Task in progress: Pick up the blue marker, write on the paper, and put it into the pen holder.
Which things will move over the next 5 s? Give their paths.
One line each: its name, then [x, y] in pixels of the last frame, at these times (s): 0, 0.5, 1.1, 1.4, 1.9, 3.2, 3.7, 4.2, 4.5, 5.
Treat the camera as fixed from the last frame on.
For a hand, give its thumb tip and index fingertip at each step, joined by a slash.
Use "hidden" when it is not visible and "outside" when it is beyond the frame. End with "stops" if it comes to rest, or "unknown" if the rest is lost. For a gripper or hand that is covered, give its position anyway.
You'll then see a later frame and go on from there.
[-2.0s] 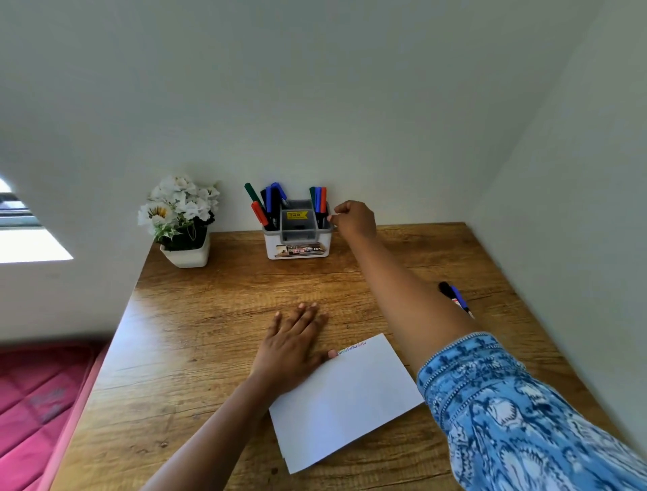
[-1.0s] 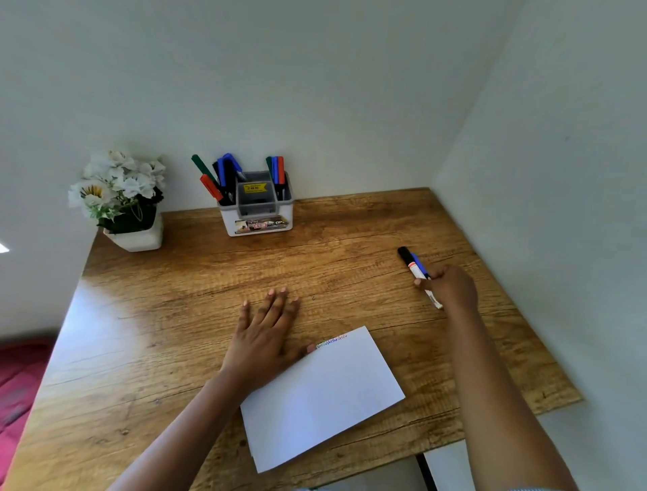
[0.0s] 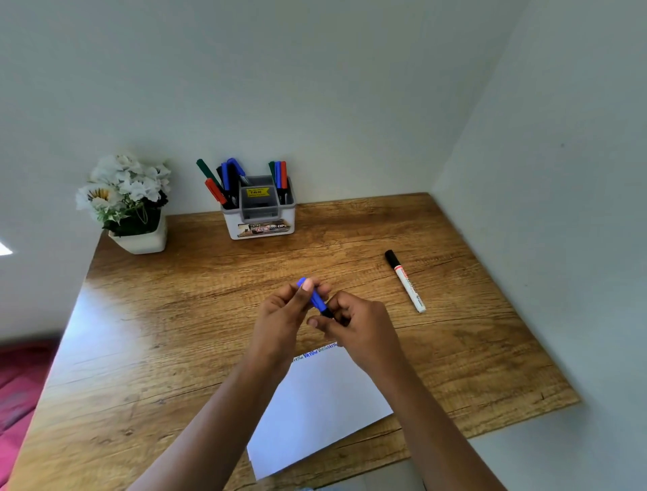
blue marker: [329, 315] [336, 335] [405, 274] [394, 340] [390, 340] [389, 339] [390, 339] [393, 336] stops
left hand: [311, 285]/[323, 285] [287, 285]/[303, 286] [339, 368]/[342, 357] stops
right hand: [309, 319]/[323, 317] [312, 313]/[317, 332] [381, 304]/[374, 295] [360, 330]/[358, 326] [356, 344]/[355, 342] stops

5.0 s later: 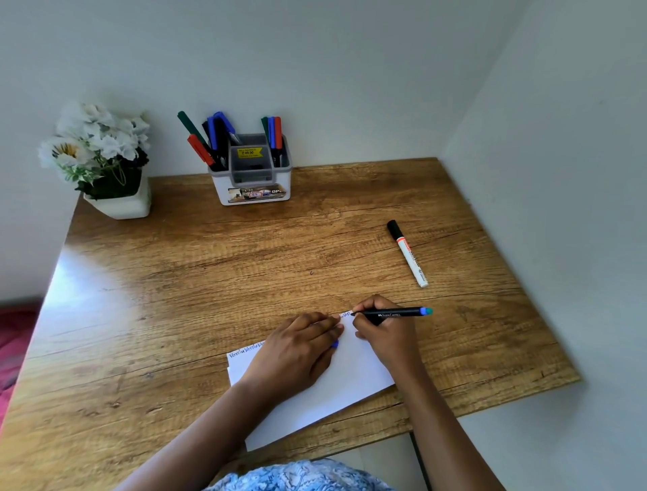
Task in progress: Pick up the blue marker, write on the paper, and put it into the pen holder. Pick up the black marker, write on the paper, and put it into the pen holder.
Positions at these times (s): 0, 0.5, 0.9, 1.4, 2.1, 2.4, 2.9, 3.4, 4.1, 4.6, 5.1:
blue marker: [392, 312] [394, 312] [393, 311] [410, 294] [369, 262] [345, 255] [313, 254] [317, 152] [280, 139] stops
white marker with black cap: [407, 253] [407, 253] [407, 253] [407, 253] [407, 253] [407, 253] [407, 253] [407, 253] [407, 253] [400, 251] [321, 270]
left hand: [334, 347]/[339, 327] [333, 345]/[339, 326] [333, 345]/[339, 326] [331, 327]/[339, 315] [277, 253]/[288, 246] [275, 250]/[288, 244] [262, 240]/[278, 232] [305, 329]/[283, 267] [302, 303]/[282, 255] [299, 326]/[279, 281] [297, 231]/[321, 237]
right hand: [357, 319]/[355, 315] [358, 318]/[356, 314] [358, 315]/[357, 313] [365, 294]/[362, 290] [334, 254]/[334, 256] [319, 253]/[326, 253] [302, 258]/[290, 242] [311, 160]/[309, 144] [305, 168]/[308, 162] [397, 251]/[411, 245] [313, 280]/[325, 276]

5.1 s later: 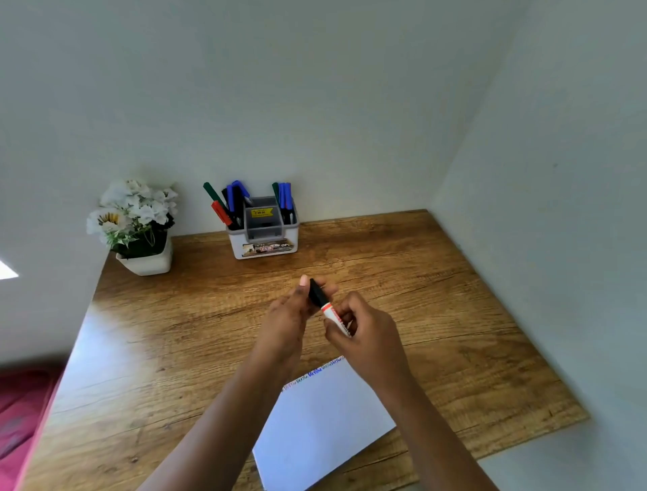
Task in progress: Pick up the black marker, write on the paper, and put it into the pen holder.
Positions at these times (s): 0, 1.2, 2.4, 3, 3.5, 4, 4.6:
white marker with black cap: [333, 315] [396, 342] [399, 348] [400, 347] [403, 348] [404, 347] [410, 347]
left hand: [309, 281]/[329, 285] [290, 292]/[304, 298] [351, 384]/[357, 369] stops
right hand: [325, 325]/[335, 320] [374, 321]/[367, 306] [372, 349]/[374, 350] [373, 348]/[377, 350] [376, 348]/[378, 349] [377, 346]/[380, 348] [383, 345]/[387, 350]

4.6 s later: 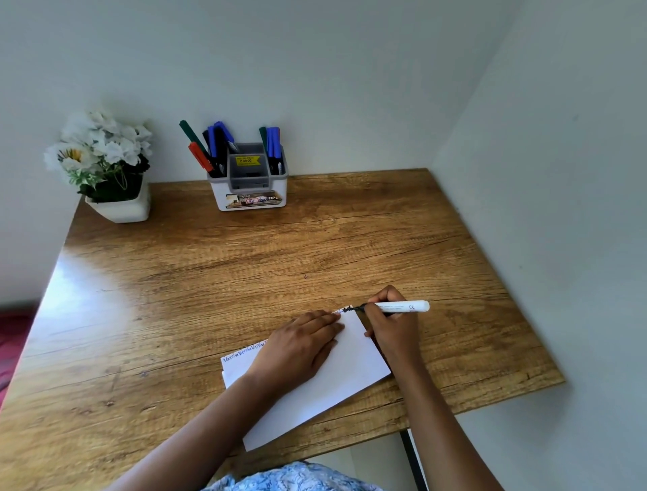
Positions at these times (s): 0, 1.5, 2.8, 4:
white marker with black cap: [394, 307] [338, 267] [299, 135] [283, 150]
white sheet of paper: [305, 377] [305, 377] [310, 338] [301, 318]
left hand: [333, 339]/[341, 326] [279, 239]/[296, 234] [281, 322]/[276, 269] [262, 354]/[260, 328]
right hand: [368, 305]/[372, 310] [327, 250]/[322, 261] [290, 145]/[295, 140] [286, 334]/[282, 309]

